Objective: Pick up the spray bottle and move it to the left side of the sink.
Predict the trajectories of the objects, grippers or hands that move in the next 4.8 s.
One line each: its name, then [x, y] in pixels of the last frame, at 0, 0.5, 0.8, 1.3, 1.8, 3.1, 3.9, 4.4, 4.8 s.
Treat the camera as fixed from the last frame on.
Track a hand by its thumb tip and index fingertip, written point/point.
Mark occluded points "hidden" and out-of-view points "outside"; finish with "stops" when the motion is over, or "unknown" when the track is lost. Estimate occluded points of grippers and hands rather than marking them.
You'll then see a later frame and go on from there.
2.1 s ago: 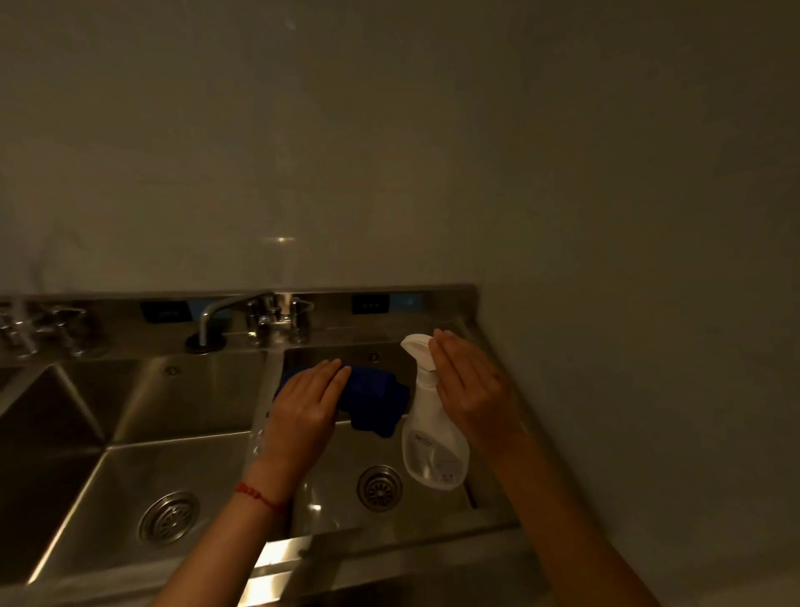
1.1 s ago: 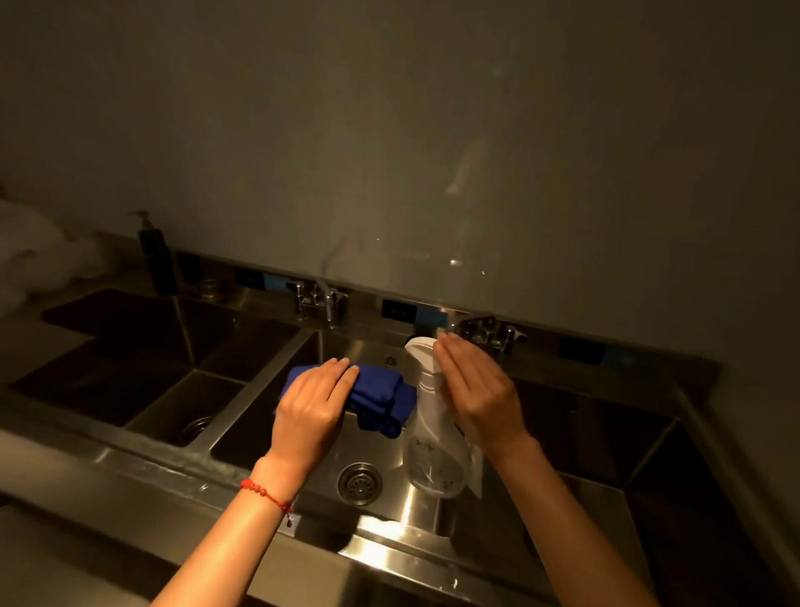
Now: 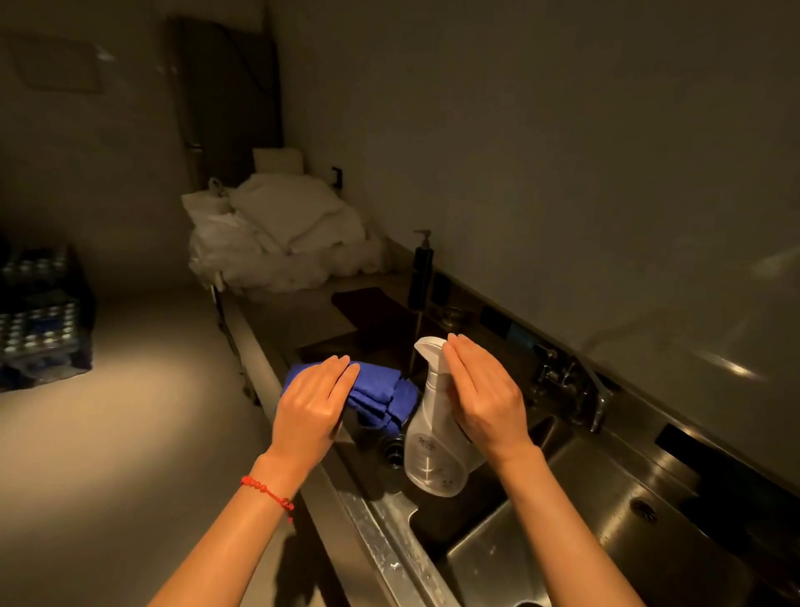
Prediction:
white spray bottle: [436, 428] [352, 366] [302, 334] [278, 305] [315, 282] [343, 240] [374, 237] [387, 239] [393, 244]
blue rag: [355, 393] [279, 345] [229, 306] [220, 276] [266, 254] [316, 216] [340, 219] [353, 224] [357, 225]
left hand: [325, 408]/[344, 372] [253, 355]/[265, 324] [207, 307]/[221, 286] [205, 284]/[213, 259] [256, 246]/[266, 242] [312, 202]/[322, 211] [336, 206]/[344, 216] [350, 212]/[358, 222] [354, 213]/[362, 223]
right hand: [448, 370]/[453, 341] [360, 312]/[357, 289] [307, 287]/[304, 263] [286, 263]/[285, 241] [319, 246]/[322, 230] [350, 206]/[358, 202] [381, 210]/[385, 201] [396, 215]/[399, 206] [401, 220]/[404, 212]

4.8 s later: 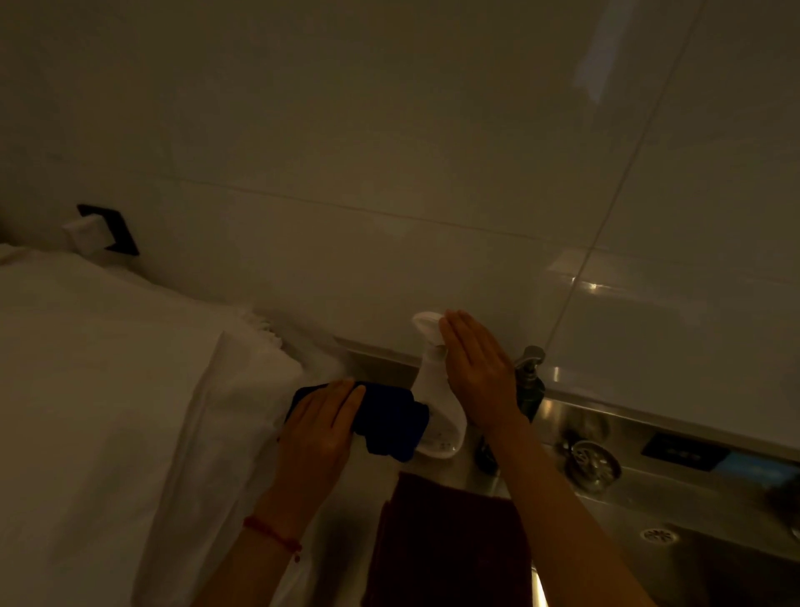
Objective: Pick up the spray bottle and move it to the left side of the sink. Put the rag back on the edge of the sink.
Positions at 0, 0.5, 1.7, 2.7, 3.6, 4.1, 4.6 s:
blue rag: [362, 417] [373, 414] [378, 425] [564, 548] [746, 586] [753, 551] [727, 515]
left hand: [350, 398]/[350, 387] [363, 391]/[363, 385] [355, 424]/[371, 396] [552, 555]/[559, 521] outside/[727, 572] [697, 578]/[746, 547] [693, 547]/[730, 518]
right hand: [452, 340]/[450, 318] [462, 349]/[456, 324] [437, 391]/[449, 362] [582, 582]/[605, 535] outside/[785, 583] [778, 576]/[788, 547] [743, 547]/[751, 515]

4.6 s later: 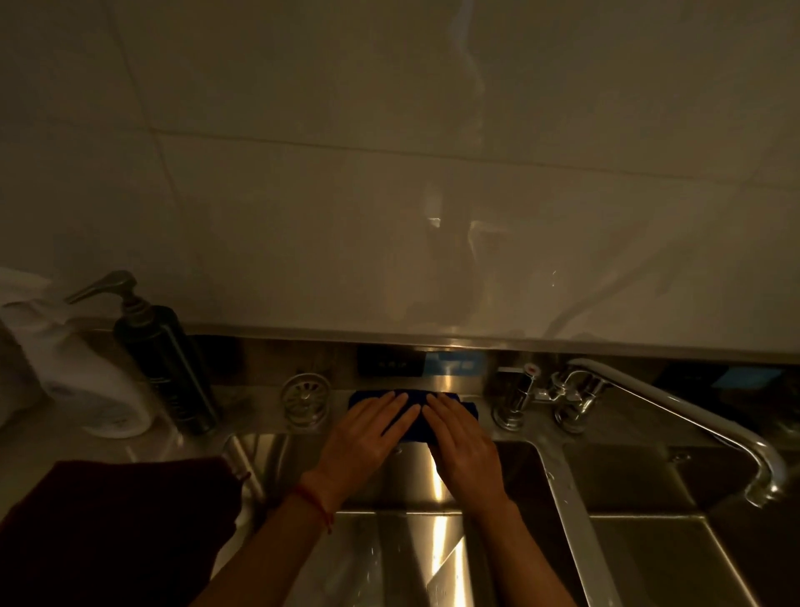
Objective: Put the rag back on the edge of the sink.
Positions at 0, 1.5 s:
left hand: [385, 454]/[408, 417] [424, 435]/[416, 385]

